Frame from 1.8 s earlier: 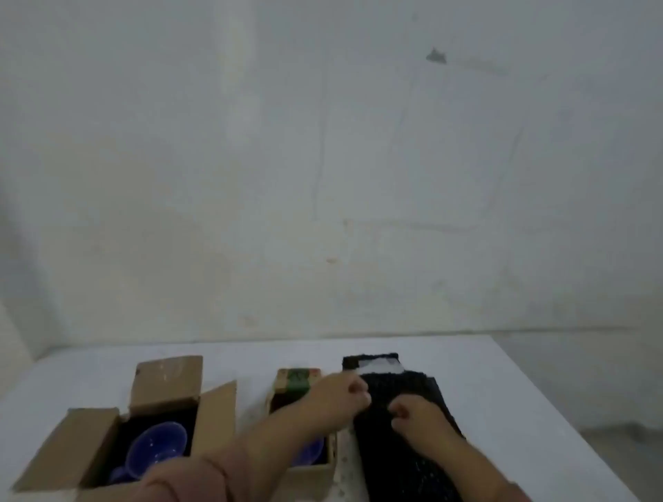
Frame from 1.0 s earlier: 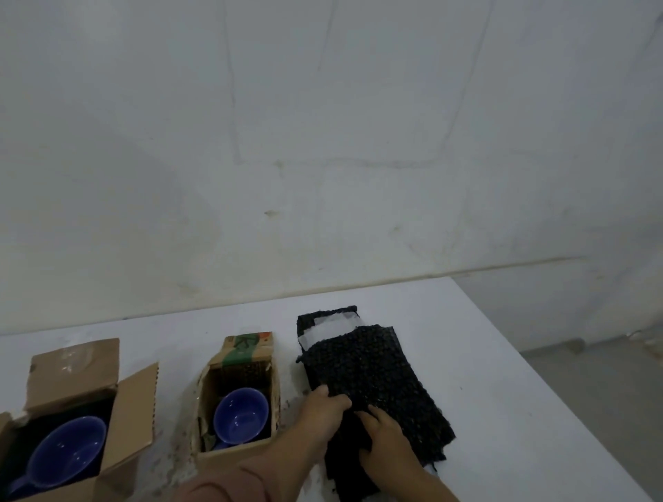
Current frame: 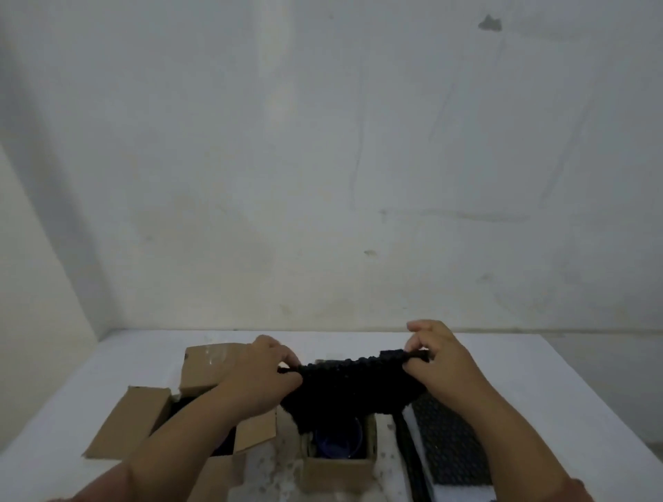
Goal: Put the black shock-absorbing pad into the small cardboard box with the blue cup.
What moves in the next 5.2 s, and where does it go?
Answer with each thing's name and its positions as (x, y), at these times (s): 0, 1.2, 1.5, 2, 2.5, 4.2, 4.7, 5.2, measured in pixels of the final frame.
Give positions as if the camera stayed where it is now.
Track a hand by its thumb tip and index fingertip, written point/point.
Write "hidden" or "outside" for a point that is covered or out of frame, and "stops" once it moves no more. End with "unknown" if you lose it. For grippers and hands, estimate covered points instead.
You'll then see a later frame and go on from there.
black shock-absorbing pad: (354, 388) (339, 391) (346, 386) (340, 406) (340, 407) (338, 398) stops
black bubble-textured pad: (452, 443) (452, 443) (452, 443) (452, 443) (452, 443) (468, 410) (476, 403) (385, 395)
left hand: (305, 369)/(305, 368) (303, 391)/(316, 370) (317, 371)/(327, 377) (318, 419)/(327, 389) (307, 412)/(314, 392) (444, 429)/(440, 427) (450, 402)/(445, 410) (334, 372)/(343, 355)
right hand: (405, 361)/(404, 360) (365, 399)/(353, 374) (367, 368)/(361, 370) (359, 431)/(351, 409) (362, 398)/(356, 396) (452, 472)/(441, 445) (471, 447)/(461, 435) (405, 401)/(401, 371)

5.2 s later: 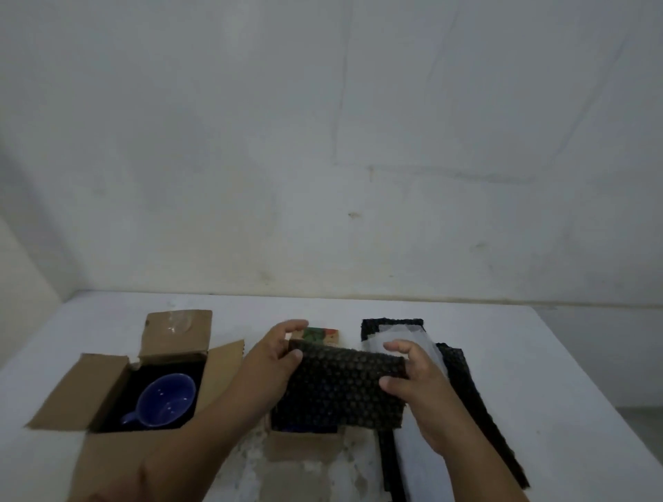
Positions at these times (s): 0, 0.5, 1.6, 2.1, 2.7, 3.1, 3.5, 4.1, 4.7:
black bubble-textured pad: (342, 386) (246, 387) (221, 405) (245, 418) (293, 425) (295, 414) (296, 425) (293, 429) (326, 435)
left hand: (303, 346)/(313, 329) (271, 360)/(268, 354) (281, 383)/(292, 380) (301, 386)/(294, 356) (306, 419)/(321, 404) (300, 408)/(315, 402) (294, 421)/(312, 421) (296, 409)/(298, 417) (316, 431)/(327, 437)
right hand: (380, 378)/(378, 346) (336, 338)/(348, 340) (306, 378)/(292, 368) (302, 384)/(281, 350) (334, 410)/(326, 406) (335, 410)/(326, 406) (331, 417)/(334, 416) (334, 415)/(335, 409) (339, 430)/(328, 412)

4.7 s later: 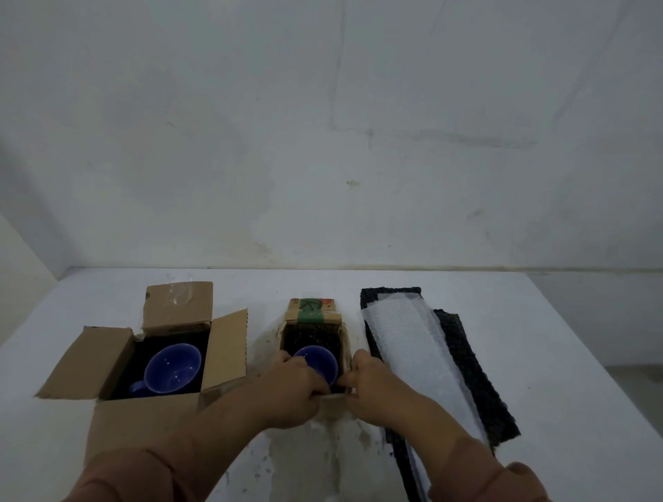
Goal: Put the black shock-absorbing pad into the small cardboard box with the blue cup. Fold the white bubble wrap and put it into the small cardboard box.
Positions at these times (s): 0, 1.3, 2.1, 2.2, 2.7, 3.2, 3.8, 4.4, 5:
white bubble wrap sheet: (420, 367) (422, 373) (329, 299) (319, 305) (286, 364) (308, 360) (312, 360) stops
left hand: (319, 392)/(330, 397) (407, 331)/(398, 333) (325, 317)/(331, 292) (312, 316)/(318, 300) (256, 312)/(272, 313) (289, 347)/(278, 322) (285, 361)/(290, 337) (290, 370)/(293, 339) (348, 348)/(362, 340)
right hand: (341, 390)/(330, 375) (440, 368)/(448, 354) (369, 256)/(375, 252) (352, 269)/(357, 245) (339, 333)/(323, 336) (339, 351)/(340, 306) (335, 347)/(332, 334) (338, 380)/(329, 335) (421, 370)/(412, 357)

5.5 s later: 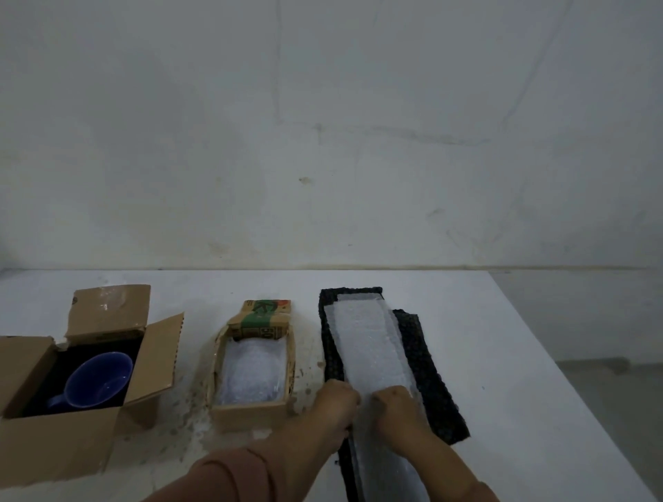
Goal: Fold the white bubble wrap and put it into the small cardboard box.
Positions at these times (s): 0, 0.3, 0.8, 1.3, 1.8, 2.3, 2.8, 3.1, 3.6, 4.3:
white bubble wrap sheet: (373, 383) (376, 384) (355, 388) (205, 317) (174, 320) (190, 370) (229, 370) (235, 369) (237, 369) (252, 374)
left hand: (354, 404)/(361, 402) (363, 395)/(367, 402) (334, 338)/(325, 303) (278, 312)/(286, 292) (226, 325)/(240, 301) (231, 330)/(235, 333) (224, 362)/(237, 331) (234, 376)/(232, 349) (223, 383)/(234, 341) (235, 361)/(254, 334)
right hand: (371, 409)/(369, 406) (377, 401)/(366, 417) (378, 350)/(379, 321) (324, 252)/(324, 253) (278, 323)/(268, 303) (290, 325)/(264, 325) (288, 347)/(272, 327) (274, 368)/(280, 338) (285, 388)/(275, 336) (318, 345)/(309, 321)

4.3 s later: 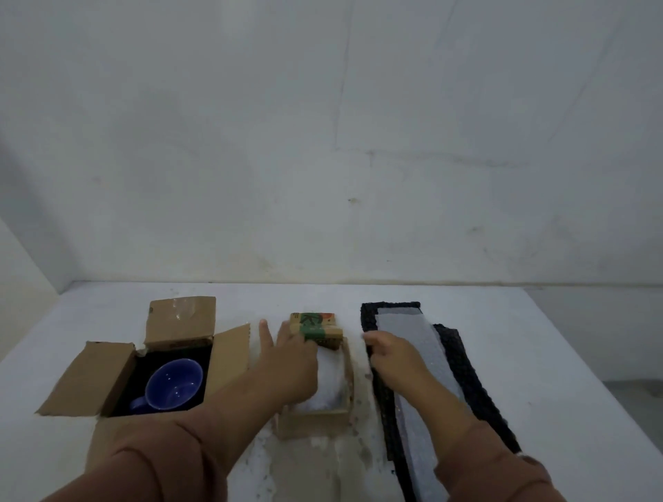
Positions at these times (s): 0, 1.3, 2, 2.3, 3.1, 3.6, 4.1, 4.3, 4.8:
white bubble wrap sheet: (418, 414) (439, 383) (362, 320) (356, 317) (320, 376) (316, 372) stops
left hand: (298, 369)/(310, 344) (412, 343)/(401, 314) (354, 321)/(359, 308) (334, 320)/(343, 306) (293, 338)/(294, 341) (292, 378)/(295, 342) (283, 385)/(290, 346) (285, 388)/(290, 359) (291, 399)/(290, 365)
right hand: (373, 356)/(361, 332) (448, 355)/(453, 330) (400, 289)/(405, 287) (380, 322)/(371, 305) (357, 337)/(343, 335) (343, 353)/(326, 329) (336, 395)/(331, 348) (337, 386)/(326, 341) (334, 392)/(320, 337)

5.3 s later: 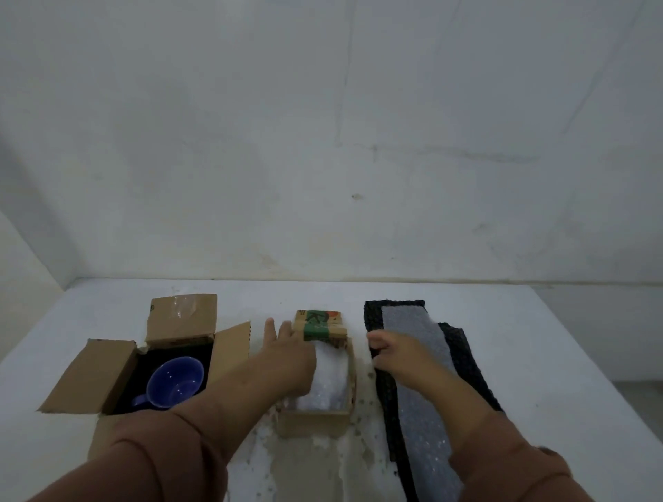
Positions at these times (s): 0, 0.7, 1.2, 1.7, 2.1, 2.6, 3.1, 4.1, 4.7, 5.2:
white bubble wrap sheet: (425, 409) (433, 390) (440, 354) (412, 309) (387, 319) (378, 315) (357, 367) (320, 369) (315, 378) (315, 380)
left hand: (293, 373)/(302, 344) (424, 403)/(426, 406) (419, 328)/(406, 287) (390, 293)/(385, 261) (359, 306)/(367, 304) (341, 326)/(350, 316) (314, 308)/(326, 304) (299, 366)/(300, 338) (293, 399)/(313, 339) (290, 378)/(309, 345)
right hand: (373, 359)/(365, 332) (438, 420)/(428, 416) (465, 343)/(463, 304) (440, 296)/(462, 289) (409, 332)/(399, 297) (402, 326)/(393, 308) (390, 330)/(387, 329) (353, 358)/(339, 327) (332, 395)/(321, 337) (332, 386)/(316, 339)

